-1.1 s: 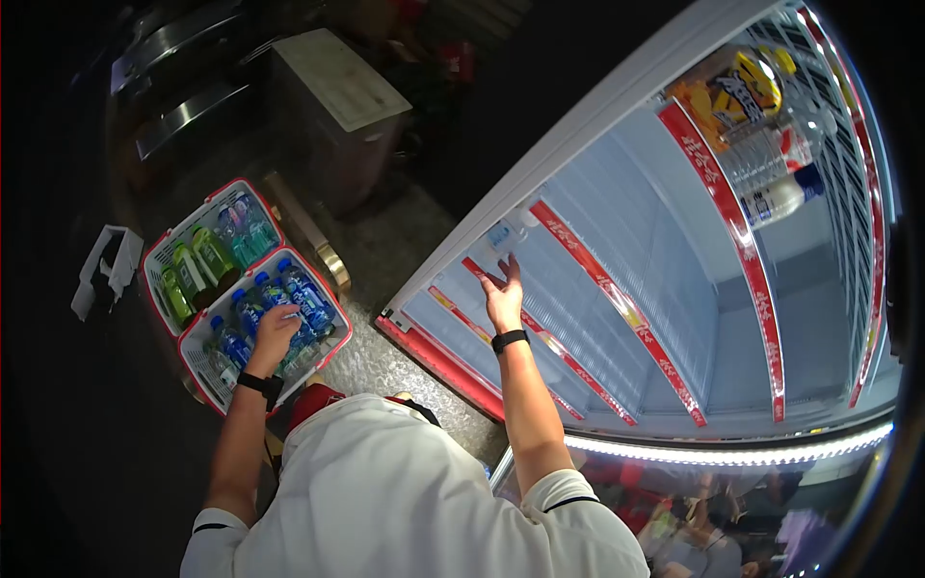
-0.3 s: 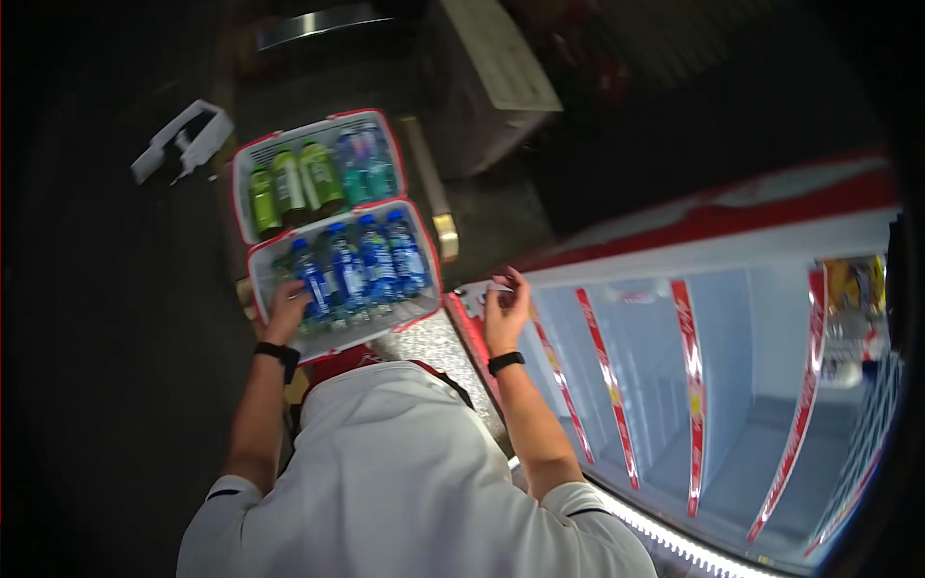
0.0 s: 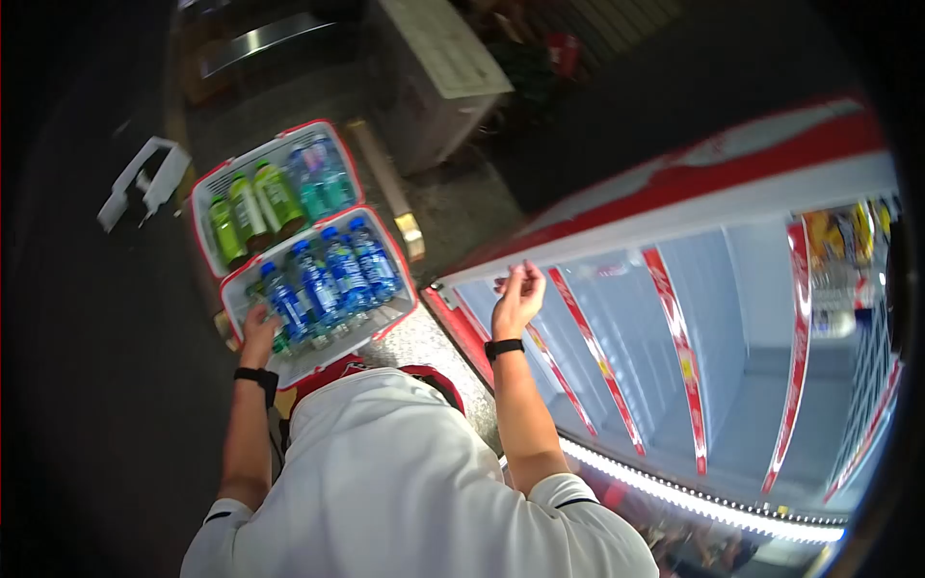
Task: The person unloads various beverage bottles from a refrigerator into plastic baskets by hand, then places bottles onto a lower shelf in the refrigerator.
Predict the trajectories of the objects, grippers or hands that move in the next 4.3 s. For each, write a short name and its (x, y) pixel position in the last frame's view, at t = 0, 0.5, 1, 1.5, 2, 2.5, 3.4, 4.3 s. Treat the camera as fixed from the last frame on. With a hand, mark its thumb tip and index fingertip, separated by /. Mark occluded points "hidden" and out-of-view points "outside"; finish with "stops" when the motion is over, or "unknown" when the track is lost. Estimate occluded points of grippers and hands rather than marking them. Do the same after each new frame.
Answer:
small whitish drink bottle: hidden hidden (616, 287) (630, 301) (610, 304) (610, 304) (620, 298) (621, 292)
left hand: (276, 317)/(264, 306) (318, 300)/(304, 280) (390, 324)/(373, 301) (401, 325)/(384, 300) (373, 328)/(358, 306) (367, 327)/(355, 307) (364, 333)/(353, 317) (367, 336)/(356, 321)
right hand: (518, 268)/(525, 263) (630, 253)/(642, 243) (630, 288)/(635, 274) (626, 294)/(653, 285) (633, 258)/(645, 252) (631, 258)/(638, 251) (616, 291)/(639, 285) (611, 297)/(638, 295)

